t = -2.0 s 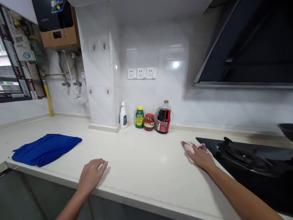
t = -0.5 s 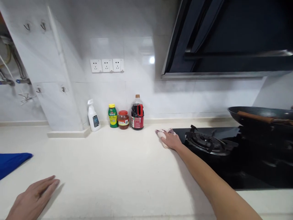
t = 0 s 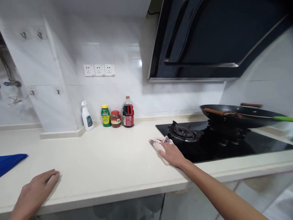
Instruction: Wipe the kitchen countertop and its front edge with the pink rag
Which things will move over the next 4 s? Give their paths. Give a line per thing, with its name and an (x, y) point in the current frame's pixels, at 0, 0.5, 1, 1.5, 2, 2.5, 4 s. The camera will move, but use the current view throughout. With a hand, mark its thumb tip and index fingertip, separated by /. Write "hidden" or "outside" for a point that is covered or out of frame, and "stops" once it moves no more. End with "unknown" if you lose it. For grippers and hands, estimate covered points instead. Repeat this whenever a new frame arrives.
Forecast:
pink rag with purple pattern: (162, 148) (172, 162) (91, 190) (155, 180) (201, 175) (175, 180) (205, 171)
left hand: (57, 174)/(58, 174) (59, 175)/(60, 173) (58, 175)/(59, 173) (59, 173)/(58, 173) (61, 173)/(59, 173) (61, 174)/(61, 175) (102, 181)/(105, 171)
right hand: (160, 151)/(159, 144) (168, 164)/(166, 153) (78, 219)/(82, 189) (157, 198)/(156, 180) (195, 189)/(202, 173) (183, 192)/(174, 177) (213, 183)/(210, 168)

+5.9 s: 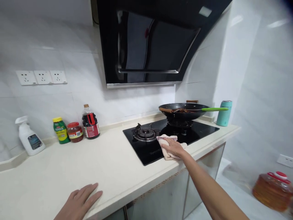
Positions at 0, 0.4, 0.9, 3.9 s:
pink rag with purple pattern: (169, 147) (139, 157) (105, 188) (79, 192)
right hand: (163, 143)/(163, 139) (131, 158)/(133, 150) (121, 166)/(115, 165) unknown

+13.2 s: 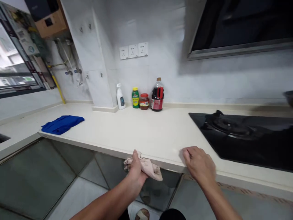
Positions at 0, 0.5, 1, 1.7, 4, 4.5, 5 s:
pink rag with purple pattern: hidden (203, 194) (188, 208) (215, 183) hidden (266, 180) outside
right hand: (183, 148)/(186, 144) (233, 178)/(228, 172) unknown

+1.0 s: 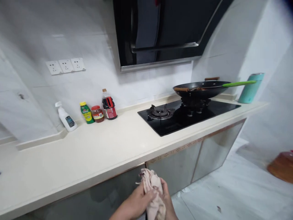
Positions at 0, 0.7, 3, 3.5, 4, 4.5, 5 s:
pink rag with purple pattern: (153, 193) (166, 159) hidden (182, 140) (199, 125) (137, 155) (153, 142)
left hand: (156, 190)/(156, 182) (128, 163)/(128, 150) (126, 162)/(125, 149) (127, 163)/(126, 150) (128, 163)/(126, 151) (119, 154)/(120, 146) (122, 157)/(122, 151)

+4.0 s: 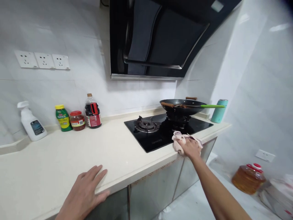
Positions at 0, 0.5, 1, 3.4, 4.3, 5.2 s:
pink rag with purple pattern: (184, 143) (119, 178) (139, 161) (119, 135) hidden (133, 153)
left hand: (106, 190)/(106, 172) (96, 178)/(100, 166) (99, 182)/(100, 172) (101, 191)/(102, 177) (97, 181)/(100, 175) (42, 199)/(47, 192)
right hand: (178, 138)/(181, 139) (106, 187)/(108, 177) (138, 155)/(136, 147) (116, 136)/(116, 134) unknown

